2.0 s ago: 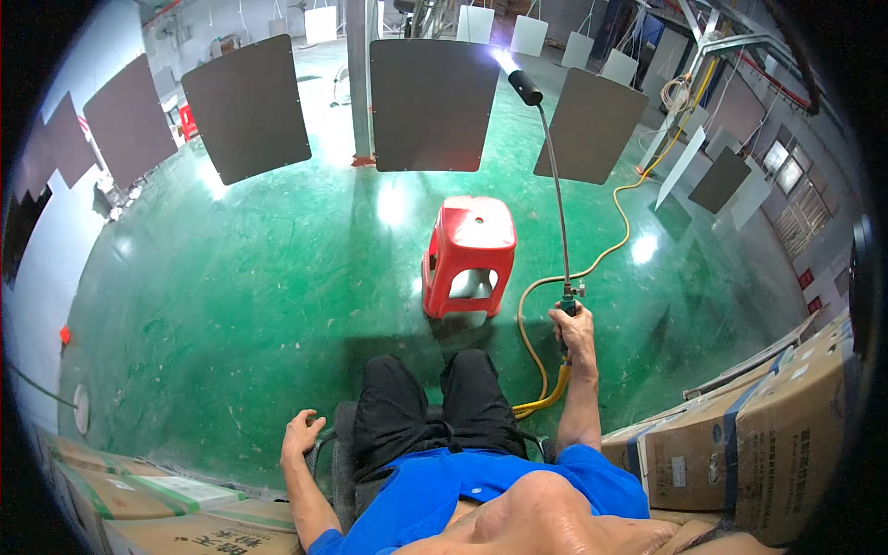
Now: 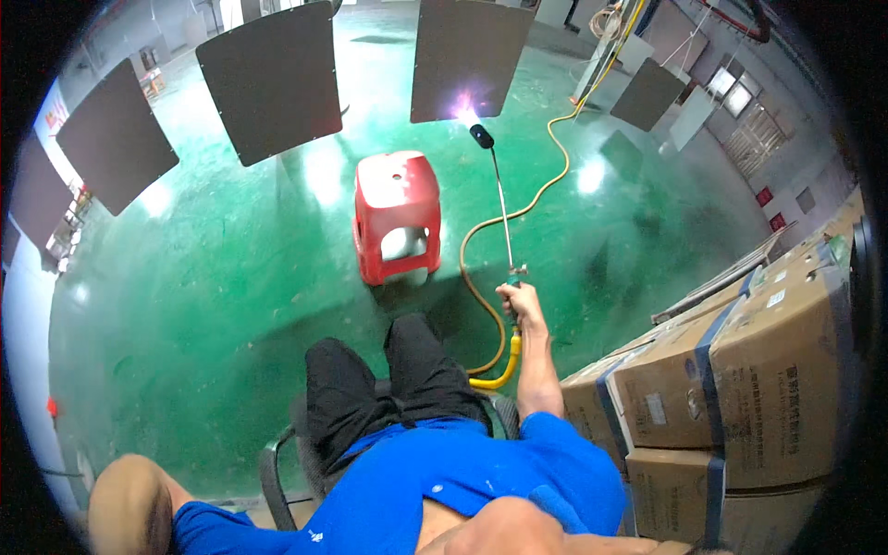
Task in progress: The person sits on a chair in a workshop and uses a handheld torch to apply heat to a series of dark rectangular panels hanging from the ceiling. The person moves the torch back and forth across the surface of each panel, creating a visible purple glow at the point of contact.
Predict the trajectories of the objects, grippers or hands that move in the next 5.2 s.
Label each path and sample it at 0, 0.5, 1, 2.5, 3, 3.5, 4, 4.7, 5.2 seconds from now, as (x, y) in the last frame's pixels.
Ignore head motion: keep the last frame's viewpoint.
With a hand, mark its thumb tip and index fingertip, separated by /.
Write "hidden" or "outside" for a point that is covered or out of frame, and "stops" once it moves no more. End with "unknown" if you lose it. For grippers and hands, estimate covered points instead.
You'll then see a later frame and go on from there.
long-handled gas torch with yellow hose: (505, 222) (528, 212) (528, 181) (504, 181) (493, 153) (450, 149) (420, 183) (448, 213) (468, 161)
right hand: (501, 285)/(508, 289) (513, 275)/(518, 276) (513, 260)/(518, 258) (506, 278)/(511, 276) (496, 270)/(500, 264) (469, 272)/(474, 264) (460, 287)/(464, 283) (467, 296)/(475, 296) (474, 261)/(480, 259)

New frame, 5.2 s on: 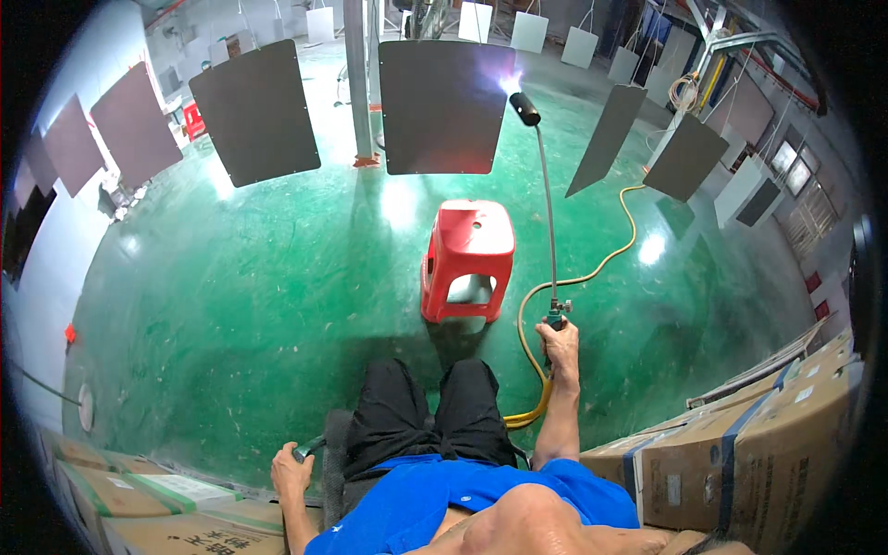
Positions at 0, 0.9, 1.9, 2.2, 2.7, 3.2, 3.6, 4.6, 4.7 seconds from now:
long-handled gas torch with yellow hose: (551, 228) (488, 269) (601, 244) (597, 249) (572, 266) (553, 275) (562, 275) (594, 221) (595, 219)
left hand: (311, 459)/(293, 447) (314, 454)/(295, 445) (399, 409)/(395, 409) (397, 409)/(392, 408) (306, 415)/(297, 405) (316, 459)/(295, 443) stops
right hand: (538, 325)/(544, 323) (508, 358)/(515, 357) (568, 352)/(574, 349) (566, 353)/(572, 349) (555, 362)/(560, 360) (549, 357)/(552, 358) (553, 349)/(556, 349) (579, 305)/(582, 304) (579, 306)/(582, 305)

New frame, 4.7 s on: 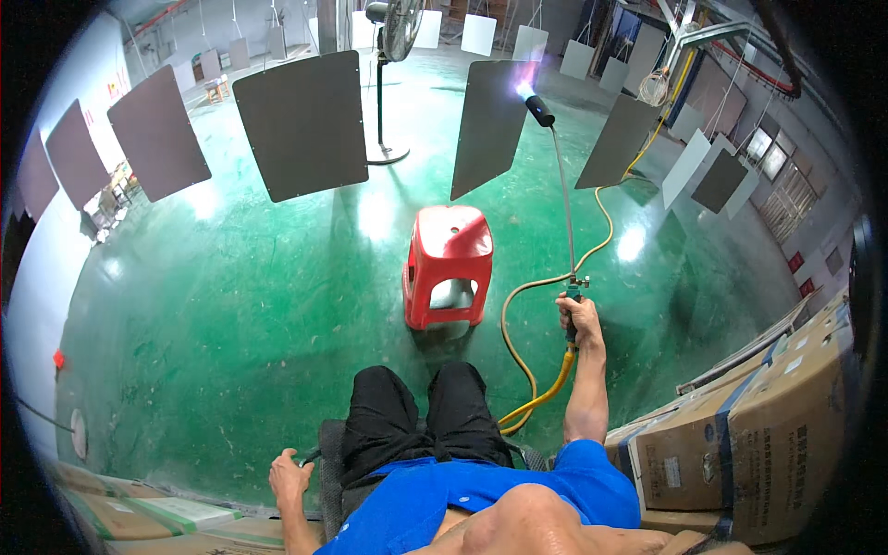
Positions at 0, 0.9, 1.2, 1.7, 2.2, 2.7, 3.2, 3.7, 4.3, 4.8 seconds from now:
long-handled gas torch with yellow hose: (569, 215) (529, 268) (532, 253) (530, 217) (496, 219) (481, 266) (507, 270) (519, 217) (490, 223) (457, 273)
right hand: (559, 300)/(562, 299) (540, 360)/(543, 358) (537, 341)/(540, 340) (533, 318)/(536, 313) (513, 330)/(517, 323) (508, 358)/(512, 354) (517, 347)/(522, 350) (525, 308)/(529, 305) (512, 334)/(515, 325) (494, 361)/(497, 354)

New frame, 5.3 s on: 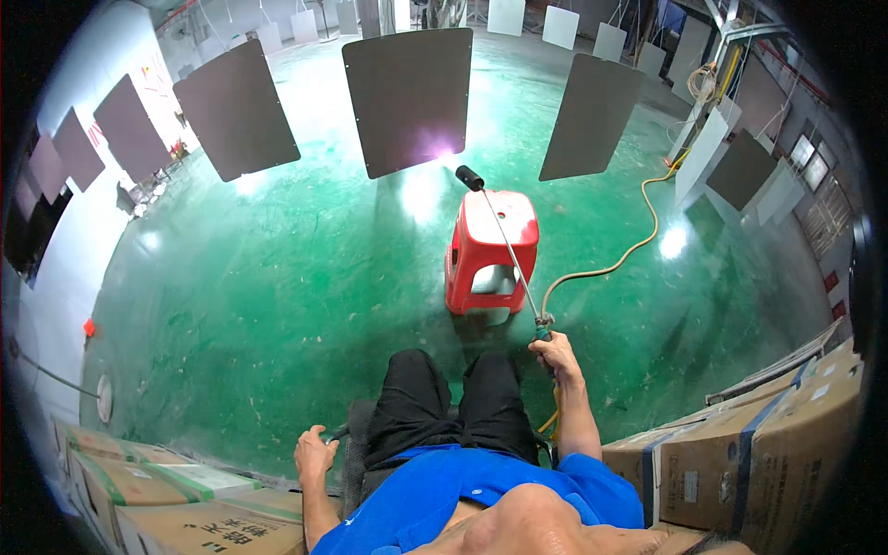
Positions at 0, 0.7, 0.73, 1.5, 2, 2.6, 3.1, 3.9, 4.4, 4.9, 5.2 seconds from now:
long-handled gas torch with yellow hose: (515, 264) (542, 235) (548, 228) (620, 219) (577, 249) (573, 262) (556, 280) (577, 258) (590, 214) (557, 218) (545, 246)
left hand: (336, 444)/(320, 429) (395, 409)/(379, 389) (406, 408)/(391, 386) (439, 413)/(430, 387) (433, 418)/(424, 391) (433, 420)/(424, 392) unknown
right hand: (532, 346)/(537, 345) (549, 337)/(553, 335) (552, 338)/(556, 336) (593, 335)/(598, 329) (575, 356)/(578, 352) (570, 365)/(575, 361) (559, 371)/(563, 371) (567, 337)/(571, 336) (577, 309)/(581, 306) (561, 338)/(565, 332) (553, 351)/(557, 343)

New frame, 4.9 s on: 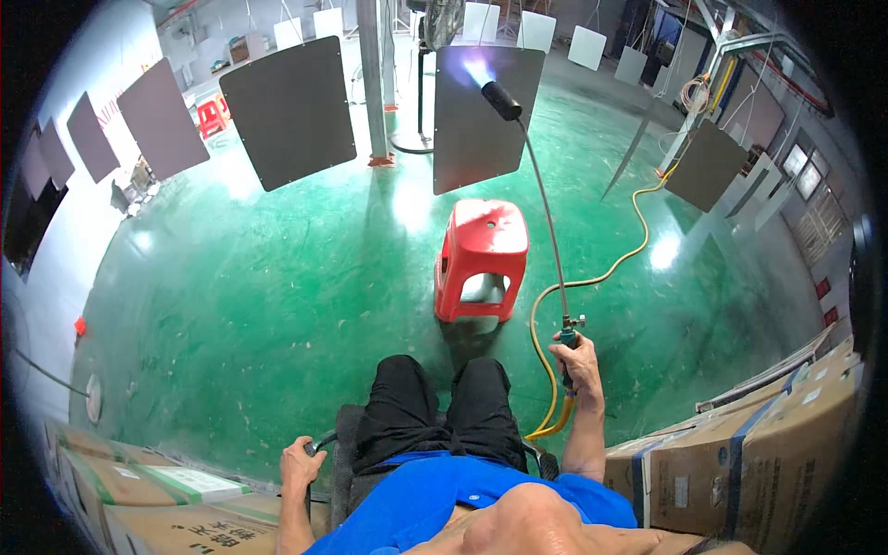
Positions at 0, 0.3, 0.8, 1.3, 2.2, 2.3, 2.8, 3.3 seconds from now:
long-handled gas torch with yellow hose: (549, 228) (537, 255) (530, 269) (542, 245) (502, 232) (496, 241) (497, 269) (519, 242)
right hand: (552, 347)/(557, 340) (544, 359)/(548, 352) (537, 357)/(540, 355) (544, 336)/(548, 333) (527, 349)/(531, 341) (528, 357)/(531, 350) (524, 361)/(528, 358) (533, 334)/(538, 332)

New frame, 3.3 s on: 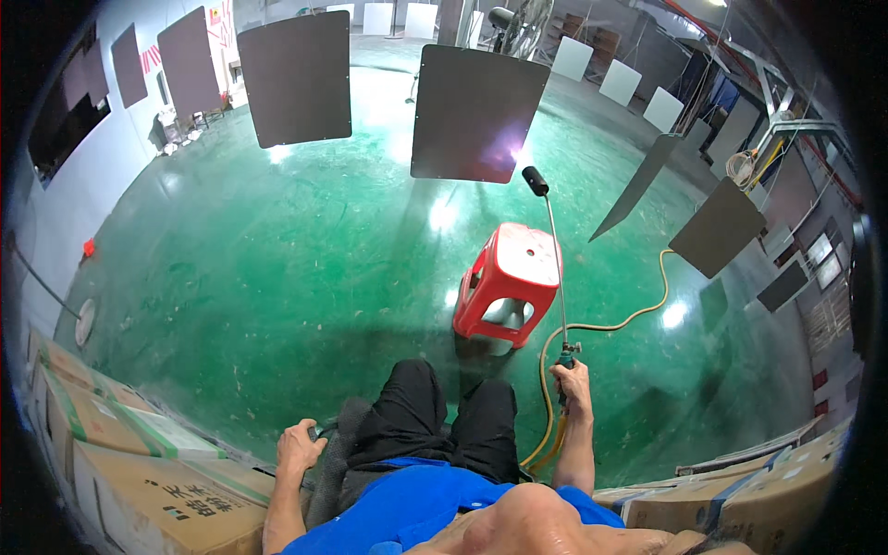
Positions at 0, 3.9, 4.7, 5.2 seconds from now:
long-handled gas torch with yellow hose: (561, 277) (606, 314) (561, 335) (572, 316)
left hand: (325, 441)/(312, 424) (349, 504)/(363, 321) (316, 447)/(306, 417) (313, 443)/(310, 418)
right hand: (553, 368)/(558, 367) (569, 417)/(573, 412) (546, 422)/(550, 420) (554, 393)/(556, 392)

